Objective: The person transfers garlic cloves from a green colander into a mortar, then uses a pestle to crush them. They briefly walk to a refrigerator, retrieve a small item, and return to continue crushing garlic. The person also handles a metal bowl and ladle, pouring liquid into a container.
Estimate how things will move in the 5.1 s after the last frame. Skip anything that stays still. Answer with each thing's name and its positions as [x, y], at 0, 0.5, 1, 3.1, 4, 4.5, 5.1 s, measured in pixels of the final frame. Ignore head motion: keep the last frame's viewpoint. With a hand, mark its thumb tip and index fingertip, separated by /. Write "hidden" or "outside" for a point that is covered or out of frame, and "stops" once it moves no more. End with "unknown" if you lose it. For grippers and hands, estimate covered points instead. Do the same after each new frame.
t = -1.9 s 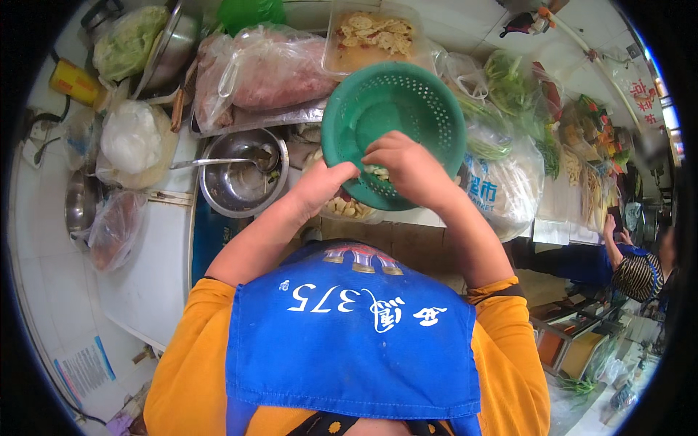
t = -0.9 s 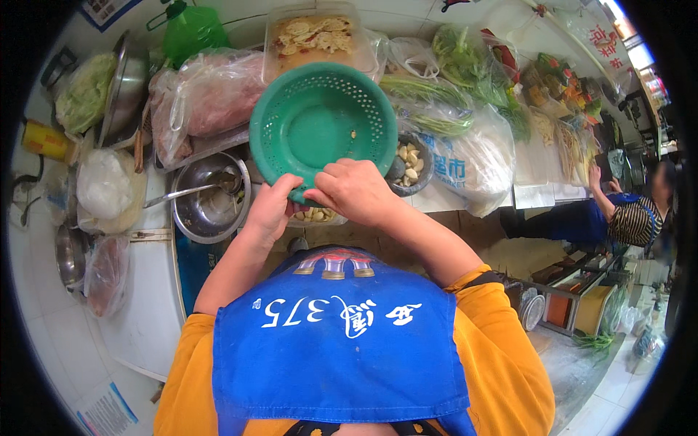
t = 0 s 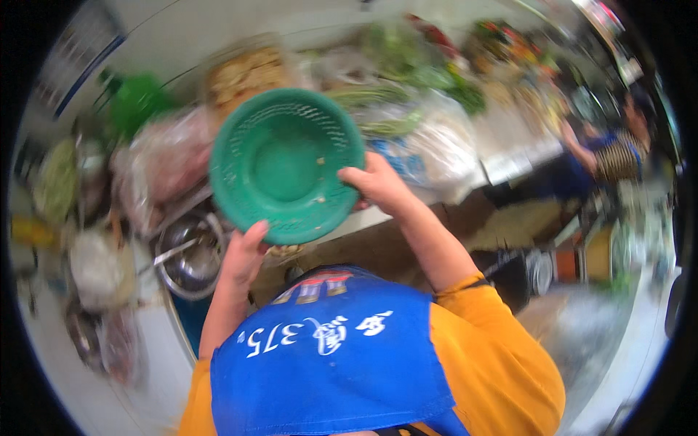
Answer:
green plastic colander: [287, 166] [489, 256] [485, 347] [397, 98] stops
clear bag of peeled garlic: [284, 252] [284, 252] [284, 252] [260, 232] [272, 229] [274, 229] [273, 223]
left hand: [257, 223]/[268, 207] [227, 185]/[248, 184] [235, 183]/[244, 181] [223, 222]/[235, 214] [226, 225]/[235, 214] [230, 226]/[237, 209] [223, 216]/[229, 218]
right hand: [341, 174]/[331, 172] [479, 285]/[477, 275] [475, 357]/[491, 353] [273, 223]/[270, 218] [357, 195]/[335, 179] [363, 166]/[362, 145] [332, 220]/[325, 217]

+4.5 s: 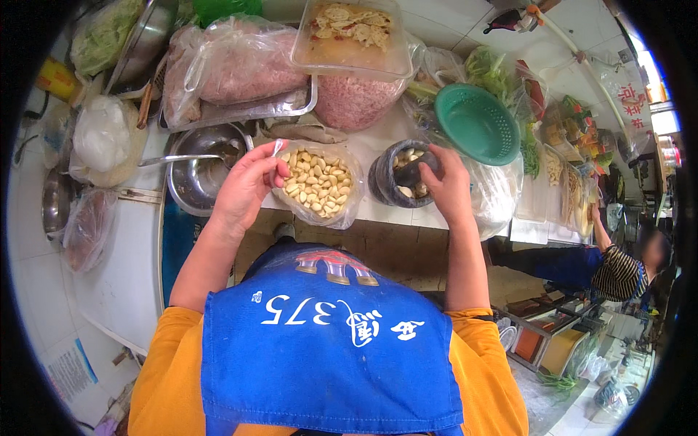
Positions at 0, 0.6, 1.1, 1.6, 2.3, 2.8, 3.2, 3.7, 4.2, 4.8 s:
clear bag of peeled garlic: [317, 183] [319, 178] [319, 191] [321, 178] [322, 227] [340, 297] [345, 382] [295, 411] [255, 428] [258, 422]
left hand: [271, 158]/[286, 145] [271, 145]/[276, 150] [299, 193]/[313, 190] [298, 172]/[290, 176] [277, 189]/[268, 200] [327, 306]/[331, 311] [325, 386]/[327, 384] [314, 418]/[312, 414] [257, 434]/[260, 430] [263, 433]/[264, 426]
right hand: [424, 167]/[432, 148] [372, 202]/[367, 196] [310, 160]/[306, 142] [330, 207]/[339, 200] [368, 232]/[360, 242] [343, 330]/[351, 303] [312, 405]/[323, 396] [291, 433]/[285, 429] outside [207, 417]/[209, 416]

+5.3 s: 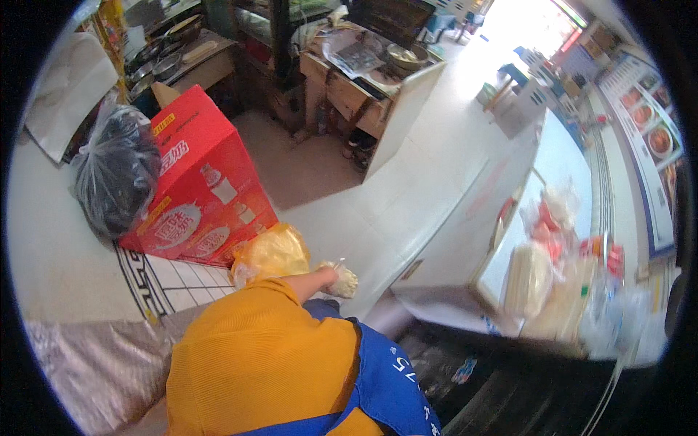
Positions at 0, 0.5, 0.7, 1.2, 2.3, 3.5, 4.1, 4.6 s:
clear bag of peeled garlic: [341, 281] [320, 205] [308, 188] [270, 146] [262, 58] hidden hidden hidden
left hand: [337, 275]/[334, 279] [310, 197]/[301, 197] [298, 179]/[293, 181] [265, 137]/[266, 141] [262, 58]/[265, 61] outside [318, 64]/[316, 69] [443, 153]/[434, 155]
right hand: [391, 381]/[392, 376] [429, 260]/[429, 257] [430, 168]/[428, 169] [353, 30]/[346, 26] [285, 1]/outside [280, 5]/outside [372, 136]/[377, 138] [369, 233]/[374, 239]

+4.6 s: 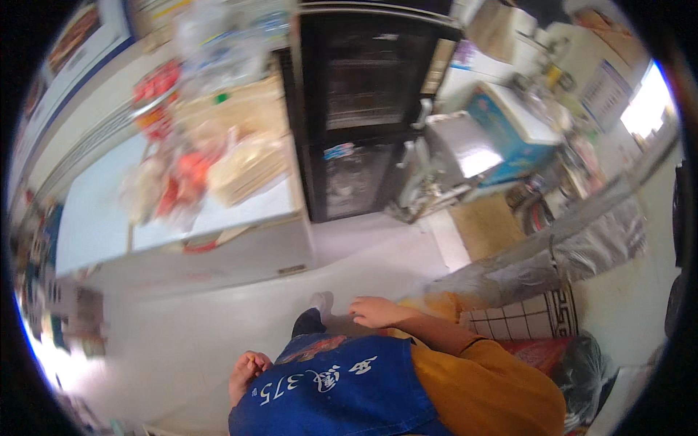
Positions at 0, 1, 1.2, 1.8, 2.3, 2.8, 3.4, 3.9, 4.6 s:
small brown nuts: hidden [473, 169] [505, 173] [597, 127] hidden hidden hidden hidden hidden
left hand: [246, 355]/[255, 359] [470, 165]/[469, 172] [504, 170]/[503, 175] [592, 124]/[599, 128] [595, 153]/[599, 163] [558, 176]/[553, 181] [578, 184]/[573, 186] [591, 205]/[584, 206] [593, 204]/[589, 195]
right hand: [356, 322]/[352, 314] [460, 250]/[456, 252] [490, 226]/[480, 229] [521, 238]/[514, 241] [548, 232]/[544, 234] [601, 221]/[600, 227] [599, 214]/[600, 223] [596, 200]/[599, 201] [603, 197]/[604, 198]

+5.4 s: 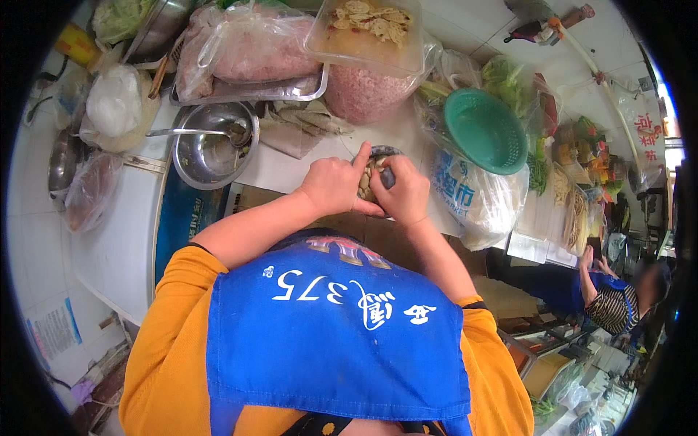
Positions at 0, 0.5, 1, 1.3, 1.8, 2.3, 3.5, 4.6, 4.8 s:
gray stone mortar: [378, 181] [380, 181] [382, 180] [381, 181] [385, 180] [385, 180] [392, 166] stops
dark stone pestle: [387, 178] [392, 177] [404, 174] [391, 174] [399, 170] stops
left hand: [374, 218]/[363, 144] [374, 213]/[368, 141] [374, 213]/[365, 142] [374, 212]/[367, 142] [376, 213]/[366, 143] [374, 215]/[362, 144] [308, 212]/[319, 207] [313, 196]/[318, 197] [314, 197]/[316, 199]
right hand: [375, 167]/[387, 164] [385, 166]/[394, 164] [394, 163]/[401, 162] [387, 161]/[396, 159] [408, 136]/[411, 127] [374, 133]/[412, 97] [410, 179]/[415, 174] [409, 184]/[415, 175] [409, 181]/[415, 169]

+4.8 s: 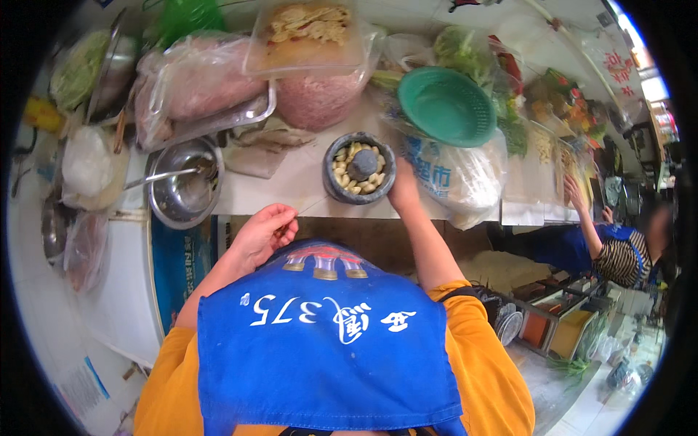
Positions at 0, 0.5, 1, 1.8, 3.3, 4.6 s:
left hand: [289, 213]/[293, 214] [281, 213]/[286, 215] [288, 218]/[295, 218] [304, 222]/[315, 222] [213, 150]/[339, 157] [374, 196]/[351, 121]
right hand: [385, 174]/[388, 161] [376, 176]/[374, 157] [386, 183]/[388, 170] [391, 170]/[390, 164] [353, 164]/[360, 156] [352, 167]/[355, 150]

